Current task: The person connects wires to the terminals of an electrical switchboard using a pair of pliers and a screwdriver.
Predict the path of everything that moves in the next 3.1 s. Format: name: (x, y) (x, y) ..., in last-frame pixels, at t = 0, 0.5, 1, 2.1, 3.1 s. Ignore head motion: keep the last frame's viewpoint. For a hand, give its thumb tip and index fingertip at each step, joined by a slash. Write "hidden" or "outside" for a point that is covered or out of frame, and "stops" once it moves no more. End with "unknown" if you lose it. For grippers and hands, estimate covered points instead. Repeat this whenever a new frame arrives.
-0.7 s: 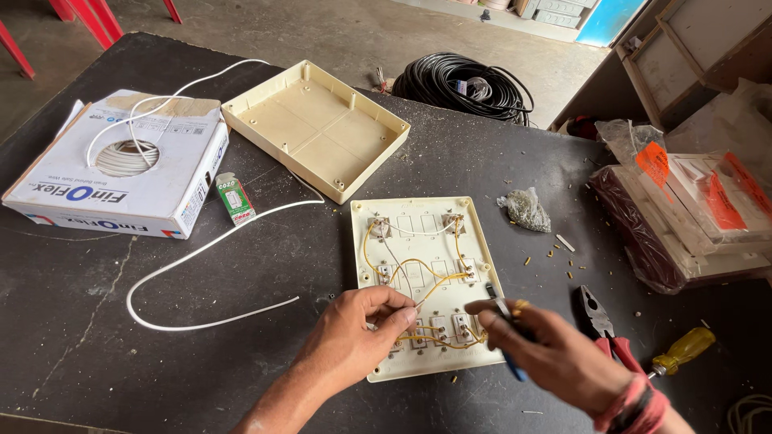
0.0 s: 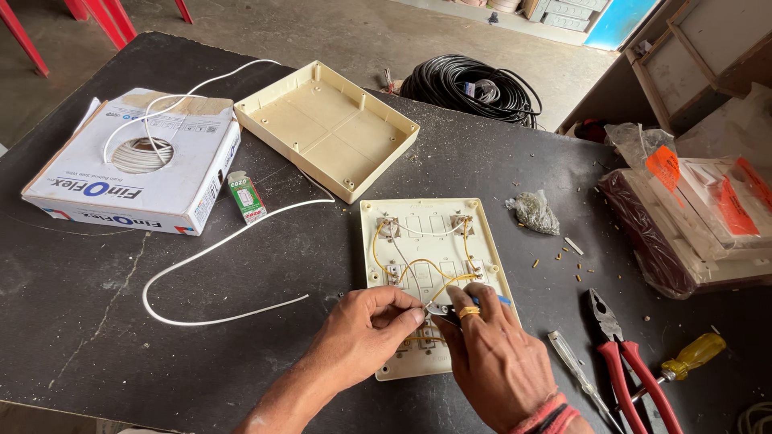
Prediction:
blue-handled wire stripper: (461, 311) (453, 311) (446, 313) (549, 292) (561, 313)
left hand: (418, 317)/(418, 318) (417, 314)/(417, 314) (419, 311)/(417, 317) (417, 325)/(414, 318) (417, 343)/(411, 341)
right hand: (440, 325)/(452, 287) (438, 329)/(450, 281) (437, 320)/(448, 309) (532, 288)/(554, 272) (443, 347)/(443, 331)

